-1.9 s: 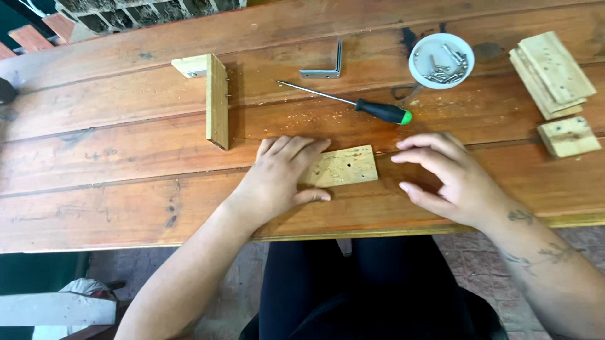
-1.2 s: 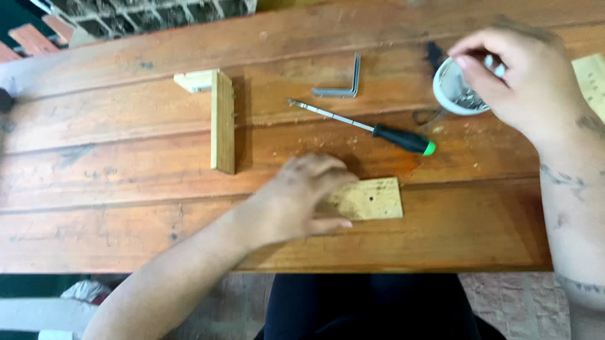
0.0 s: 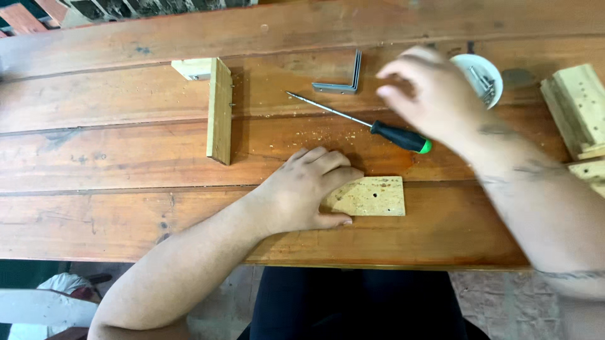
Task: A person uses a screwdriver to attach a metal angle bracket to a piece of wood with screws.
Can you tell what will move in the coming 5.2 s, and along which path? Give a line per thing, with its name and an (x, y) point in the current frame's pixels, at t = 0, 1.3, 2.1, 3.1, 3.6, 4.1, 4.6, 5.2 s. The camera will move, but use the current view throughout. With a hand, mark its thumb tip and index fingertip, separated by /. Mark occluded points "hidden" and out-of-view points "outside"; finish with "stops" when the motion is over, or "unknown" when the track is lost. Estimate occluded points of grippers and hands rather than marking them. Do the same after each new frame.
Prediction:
flat wooden board with drilled holes: (354, 196) (342, 182) (336, 183) (345, 185) (345, 176) (349, 175) stops
metal angle bracket: (352, 87) (366, 173) (386, 188) (384, 188) (384, 193) (386, 195) stops
left hand: (350, 223)/(360, 174) (353, 205)/(343, 157) (352, 185)/(353, 194) (353, 209)/(362, 167) (345, 199)/(366, 163) (355, 200)/(362, 177) (356, 196)/(362, 177) (359, 203)/(361, 184)
right hand: (382, 89)/(382, 76) (382, 190)/(382, 177) (391, 191)/(382, 147) (403, 206)/(399, 203) (402, 207)/(403, 202) (401, 213)/(391, 185) (403, 205)/(395, 187) (403, 208)/(404, 193)

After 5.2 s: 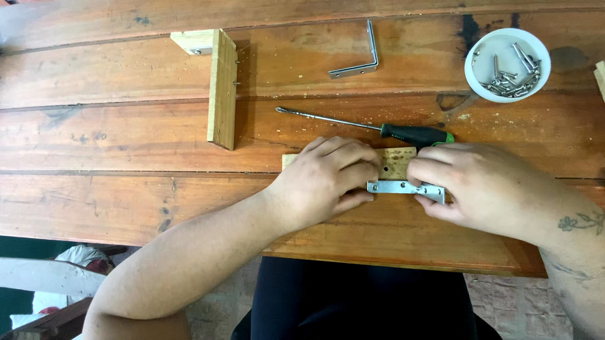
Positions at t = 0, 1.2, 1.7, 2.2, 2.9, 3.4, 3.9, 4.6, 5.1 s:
flat wooden board with drilled holes: (364, 166) (365, 165) (372, 163) (368, 156) (376, 153) (369, 153) (298, 150) stops
metal angle bracket: (406, 188) (408, 184) (408, 183) (408, 176) (405, 174) (408, 175) hidden hidden hidden
small silver screw: hidden hidden hidden hidden hidden (443, 121) (375, 176) hidden hidden
left hand: (372, 196)/(375, 177) (371, 195)/(371, 179) (373, 188)/(374, 174) (371, 181)/(369, 171) (369, 182)/(369, 168) (372, 181)/(370, 168) (372, 182)/(374, 161) stops
right hand: (419, 202)/(422, 187) (421, 197)/(429, 184) (422, 198)/(426, 184) (512, 103)/(520, 101) (493, 85)/(488, 82) (447, 124)/(445, 111) (378, 170)/(381, 171) (391, 160)/(388, 174) (377, 164)/(396, 177)

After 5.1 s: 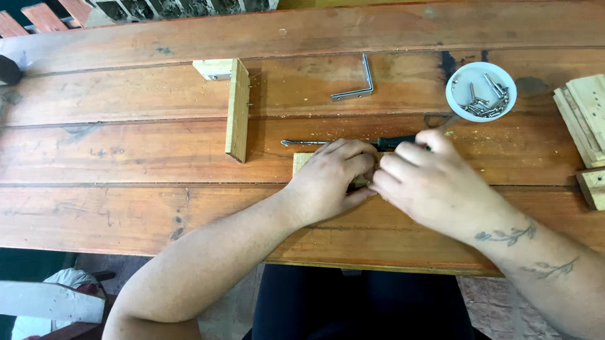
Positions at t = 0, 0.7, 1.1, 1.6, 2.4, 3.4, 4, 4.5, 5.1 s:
flat wooden board with drilled holes: (302, 162) (382, 165) (383, 165) (384, 163) (384, 164) (387, 163) (390, 163) (385, 165) (383, 166)
metal angle bracket: hidden (404, 183) (405, 183) (405, 183) (405, 183) (406, 183) (407, 184) (407, 184) (391, 190)
black and green screwdriver: (389, 143) (398, 140) (465, 59) (497, 108) (472, 124) (456, 154) (462, 136) (522, 134) (427, 207)
left hand: (376, 191)/(373, 171) (369, 192)/(367, 177) (374, 198)/(374, 176) (374, 194)/(374, 179) (373, 196)/(370, 179) (376, 193)/(373, 182) (375, 186)/(372, 182) (375, 192)/(372, 186) (374, 184)/(374, 180)
right hand: (377, 174)/(394, 185) (436, 154)/(432, 138) (522, 34)/(532, 8) (580, 77)/(566, 17) (530, 103)/(524, 46) (486, 160)/(486, 96) (470, 156)/(528, 27) (469, 168)/(473, 121) (425, 231)/(406, 201)

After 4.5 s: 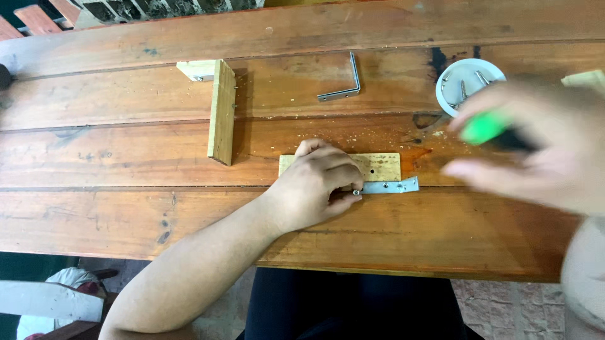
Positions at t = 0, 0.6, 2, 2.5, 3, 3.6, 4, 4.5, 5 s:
flat wooden board with drilled holes: (369, 168) (367, 169) (357, 172) (299, 169) stops
metal angle bracket: (391, 187) (376, 193) (379, 187) (386, 188) (389, 189) (390, 189) (396, 184) stops
black and green screwdriver: (506, 137) (415, 208) (428, 181) (431, 181) (431, 181) (430, 180) (527, 97) (527, 90) (475, 111)
small silver screw: (356, 192) (360, 192) (343, 162) (380, 174) (386, 182) stops
left hand: (360, 195)/(356, 190) (359, 187)/(358, 183) (350, 167)/(350, 163) (384, 182)/(383, 174) (387, 183)/(386, 180) (389, 184)/(391, 183) (383, 180)/(389, 180) (382, 188)/(390, 176) (385, 191)/(387, 180)
right hand: (450, 172)/(454, 124) (412, 234)/(393, 204) (411, 195)/(407, 188) (414, 196)/(411, 193) (416, 194)/(410, 190) (416, 193)/(409, 188) (492, 114)/(479, 79) (538, 74)/outside (461, 100)/(487, 41)

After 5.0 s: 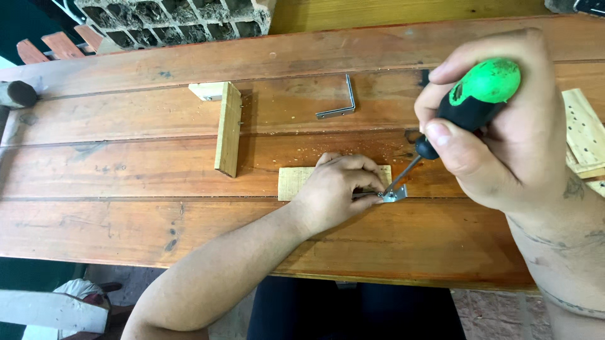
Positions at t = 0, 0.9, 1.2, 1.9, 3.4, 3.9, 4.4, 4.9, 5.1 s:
black and green screwdriver: (444, 130) (441, 155) (420, 170) (424, 136) (413, 124) (431, 131) (438, 140) (422, 131) (431, 129)
left hand: (382, 203)/(383, 193) (382, 200)/(380, 191) (381, 200)/(380, 192) (377, 209)/(379, 189) (376, 207)/(377, 189) (374, 207)/(369, 192) stops
right hand: (432, 121)/(451, 73) (419, 161)/(441, 125) (432, 179)/(397, 158) (384, 164)/(407, 70) (387, 155)/(410, 70) (458, 118)/(428, 97) (410, 140)/(461, 117) (435, 132)/(422, 91) (413, 142)/(458, 84)

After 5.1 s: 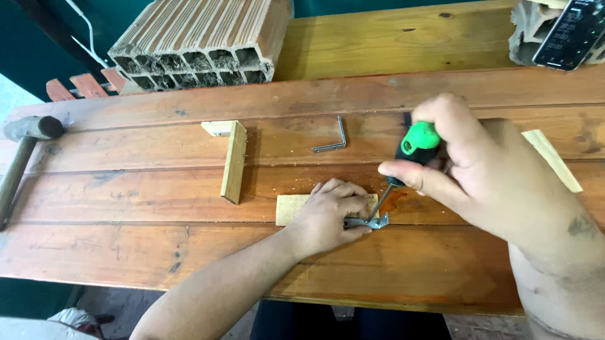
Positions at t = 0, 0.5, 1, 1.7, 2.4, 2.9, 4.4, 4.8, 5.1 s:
black and green screwdriver: (405, 162) (394, 171) (406, 177) (384, 164) (389, 174) (385, 180) (394, 195) (404, 142) (398, 189)
right hand: (391, 173)/(423, 128) (406, 169)/(376, 137) (374, 160)/(390, 132) (359, 177)/(398, 133) (387, 183)/(372, 140) (406, 154)/(363, 152) (400, 211)/(375, 214) (379, 117)/(380, 128) (399, 174)/(372, 181)

